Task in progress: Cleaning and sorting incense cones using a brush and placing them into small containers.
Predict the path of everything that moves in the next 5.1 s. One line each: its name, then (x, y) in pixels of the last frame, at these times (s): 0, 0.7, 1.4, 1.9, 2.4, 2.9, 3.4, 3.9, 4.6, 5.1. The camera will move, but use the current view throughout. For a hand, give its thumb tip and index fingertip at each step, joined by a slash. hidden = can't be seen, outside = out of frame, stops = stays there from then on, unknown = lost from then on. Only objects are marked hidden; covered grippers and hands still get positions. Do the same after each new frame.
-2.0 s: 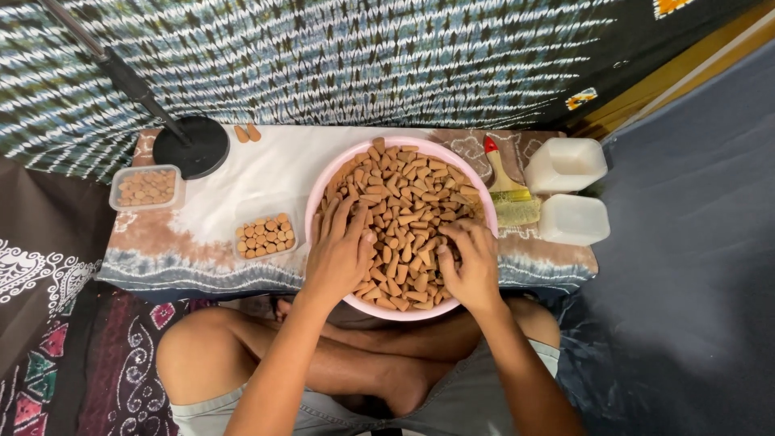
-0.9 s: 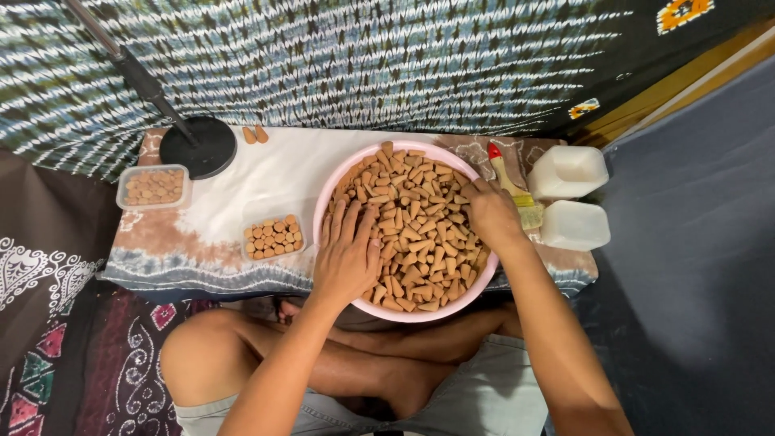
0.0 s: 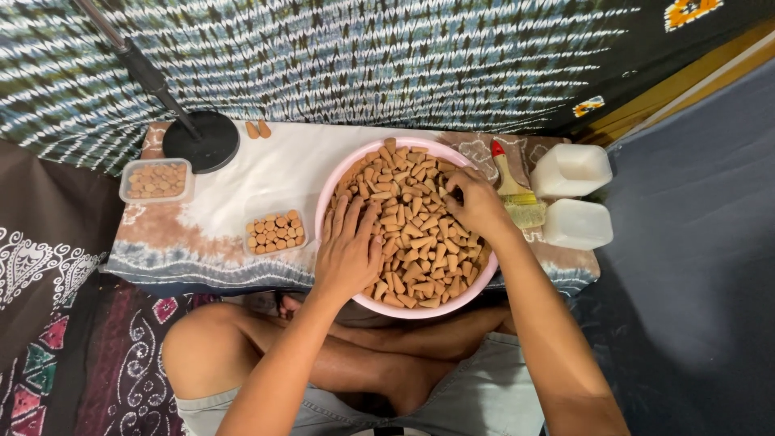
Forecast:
brown incense cone: (451, 196) (465, 227) (494, 231) (436, 285) (452, 257) (400, 239) (350, 221) (301, 205) (290, 214) (292, 218)
left hand: (379, 235)/(375, 204) (428, 241)/(410, 197) (441, 230)/(447, 207) (364, 257)/(378, 249) (334, 247)/(346, 240) (291, 259)/(254, 211) (280, 258)/(270, 218) (280, 255)/(278, 222) stops
right hand: (448, 200)/(449, 189) (463, 237)/(457, 224) (495, 233)/(495, 220) (436, 284)/(431, 274) (454, 257)/(452, 245) (333, 229)/(317, 222) (318, 223)/(298, 217) (309, 210)/(296, 202) (299, 219)/(293, 212) (298, 214)/(297, 215)

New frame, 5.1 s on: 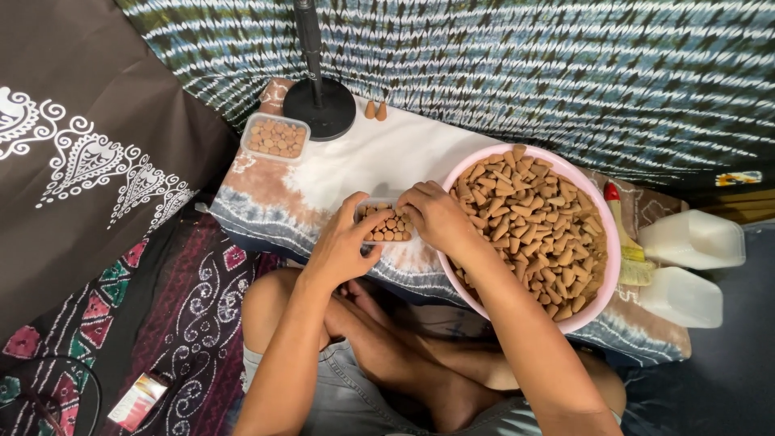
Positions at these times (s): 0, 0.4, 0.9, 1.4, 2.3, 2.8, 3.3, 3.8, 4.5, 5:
left hand: (379, 244)/(389, 213) (379, 243)/(389, 214) (378, 243)/(388, 214) (377, 242)/(384, 200) (370, 234)/(368, 196) (340, 207)/(351, 193) (339, 213)/(345, 192) (499, 242)/(501, 212) (493, 234)/(488, 203) (494, 237)/(487, 203)
right hand: (405, 208)/(404, 208) (404, 212)/(405, 211) (404, 212)/(403, 213) (405, 213)/(402, 208) (402, 214)/(395, 193) (459, 222)/(462, 205) (485, 267)/(482, 253) (504, 247)/(512, 213) (504, 185)/(506, 160) (520, 261)/(520, 249)

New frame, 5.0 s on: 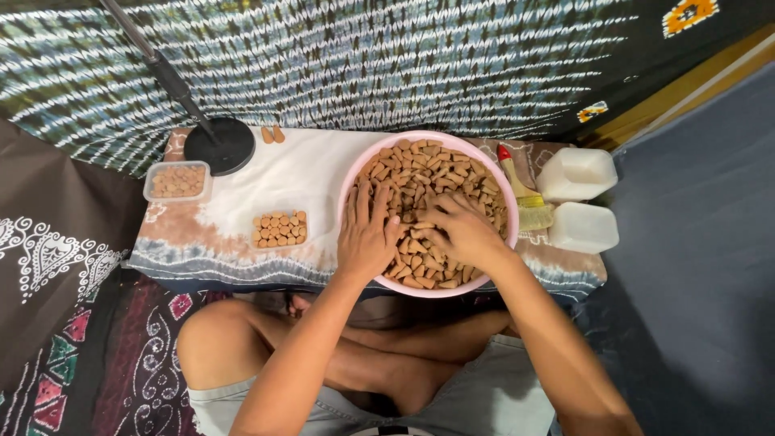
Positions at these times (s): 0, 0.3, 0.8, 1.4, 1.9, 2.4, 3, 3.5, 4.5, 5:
left hand: (397, 215)/(385, 188) (399, 218)/(388, 189) (397, 219)/(389, 189) (398, 219)/(388, 189) (399, 218)/(388, 188) (398, 216)/(387, 186) (396, 217)/(385, 184) (401, 219)/(388, 186) (454, 213)/(455, 200) (404, 184)/(395, 167)
right hand: (426, 231)/(425, 221) (443, 234)/(460, 198) (402, 255)/(406, 217) (402, 257)/(404, 231) (434, 202)/(447, 172) (408, 246)/(409, 228) (402, 223)/(402, 210) (438, 222)/(450, 193) (490, 230)/(482, 213) (491, 232)/(484, 222)

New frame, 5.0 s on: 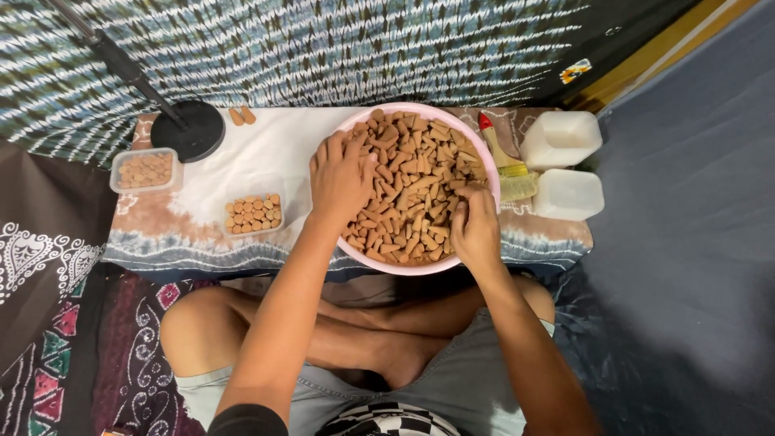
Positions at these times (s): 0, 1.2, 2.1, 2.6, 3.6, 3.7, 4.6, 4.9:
small tan incense cone: hidden hidden hidden (390, 162) (416, 167) (412, 175) (321, 201) (283, 183)
left hand: (373, 156)/(364, 139) (435, 228)/(445, 200) (382, 160)/(387, 152) (380, 166)/(390, 163) (413, 170)/(420, 156) (409, 181)/(416, 168) (235, 214)/(216, 186) (252, 239)/(232, 179)
right hand: (464, 201)/(456, 190) (464, 205)/(452, 192) (460, 202)/(452, 196) (458, 203)/(452, 197) (454, 207)/(448, 197) (454, 206)/(450, 196) (324, 205)/(320, 193) (290, 186)/(281, 177)

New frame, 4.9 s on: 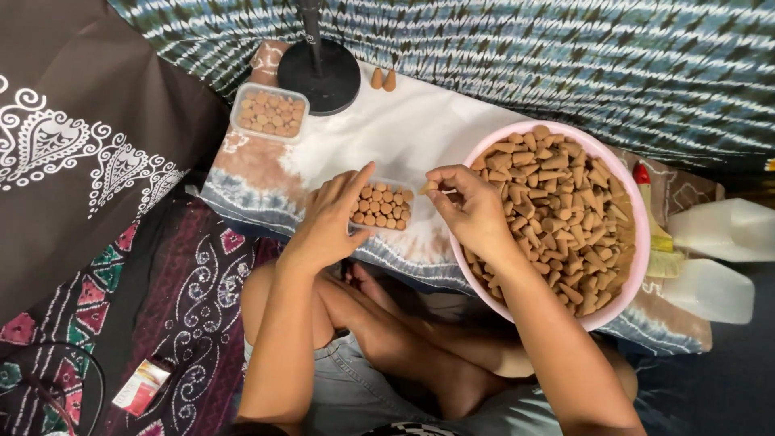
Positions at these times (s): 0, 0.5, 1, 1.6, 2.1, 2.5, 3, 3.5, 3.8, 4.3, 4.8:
small open clear container of incense cones: (380, 205) (380, 205) (380, 205) (383, 206) (380, 202) (380, 199) (381, 200) (379, 202) (379, 200) (351, 203) (369, 194)
small tan incense cone: (429, 187) (402, 190) (402, 193) (402, 190) hidden hidden hidden hidden hidden hidden hidden
left hand: (367, 231)/(374, 164) (364, 227)/(381, 176) (363, 225)/(382, 175) (362, 226)/(378, 174) (361, 219)/(367, 171) (364, 229)/(348, 156) (350, 202)/(355, 166) (351, 203)/(354, 168) (355, 203)/(357, 164) (327, 184)/(328, 158) (349, 199)/(337, 155)
right hand: (434, 192)/(429, 180) (409, 197)/(406, 190) (411, 192)/(408, 183) (406, 189)/(402, 185) (406, 186)/(401, 176) (407, 173)/(394, 171) (400, 184)/(387, 171) (394, 188)/(383, 176) (391, 187)/(383, 178) (371, 207)/(371, 188) (395, 188)/(383, 176)

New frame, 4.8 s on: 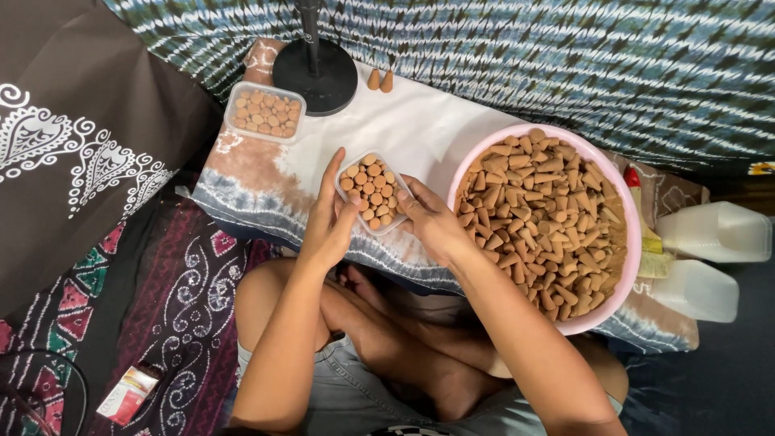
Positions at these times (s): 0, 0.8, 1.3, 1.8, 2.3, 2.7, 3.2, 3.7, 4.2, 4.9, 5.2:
small open clear container of incense cones: (373, 194) (376, 198) (383, 202) (373, 196) (380, 201) (372, 192) (380, 194) (382, 201) (397, 210) (372, 194) (372, 191)
left hand: (353, 198)/(341, 153) (358, 203)/(355, 162) (373, 207)/(369, 173) (362, 193)/(356, 157) (375, 200)/(366, 158) (367, 191)/(352, 151) (375, 219)/(360, 145) (357, 192)/(366, 175) (373, 225)/(363, 182) (399, 210)/(360, 167) (470, 238)/(468, 196)
right hand: (400, 188)/(387, 175) (382, 204)/(383, 174) (384, 211)/(394, 169) (385, 209)/(395, 171) (390, 197)/(393, 166) (396, 219)/(397, 176) (397, 221)/(398, 180) (420, 229)/(422, 192) (533, 265)/(521, 251) (693, 343)/(691, 331) (717, 329)/(749, 312)

